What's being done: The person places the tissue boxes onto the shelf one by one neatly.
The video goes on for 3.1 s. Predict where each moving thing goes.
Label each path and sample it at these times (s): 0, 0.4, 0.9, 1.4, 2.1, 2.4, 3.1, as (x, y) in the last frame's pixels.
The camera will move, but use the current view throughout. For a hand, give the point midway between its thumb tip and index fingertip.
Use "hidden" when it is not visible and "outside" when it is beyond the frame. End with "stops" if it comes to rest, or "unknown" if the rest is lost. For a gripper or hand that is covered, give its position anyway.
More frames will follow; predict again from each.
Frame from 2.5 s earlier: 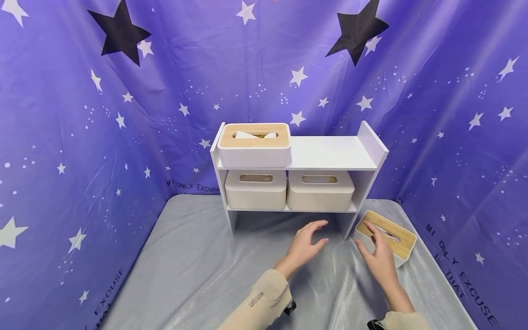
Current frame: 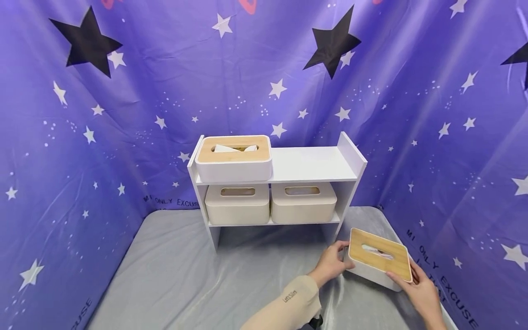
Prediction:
white tissue box with wooden lid: (380, 258) (393, 249) (406, 231) (418, 212) (376, 179) (353, 173) (323, 172)
left hand: (358, 255) (368, 244) (375, 228) (378, 213) (335, 185) (316, 178) (295, 174)
right hand: (406, 267) (424, 257) (444, 245) (461, 229) (417, 191) (391, 180) (359, 175)

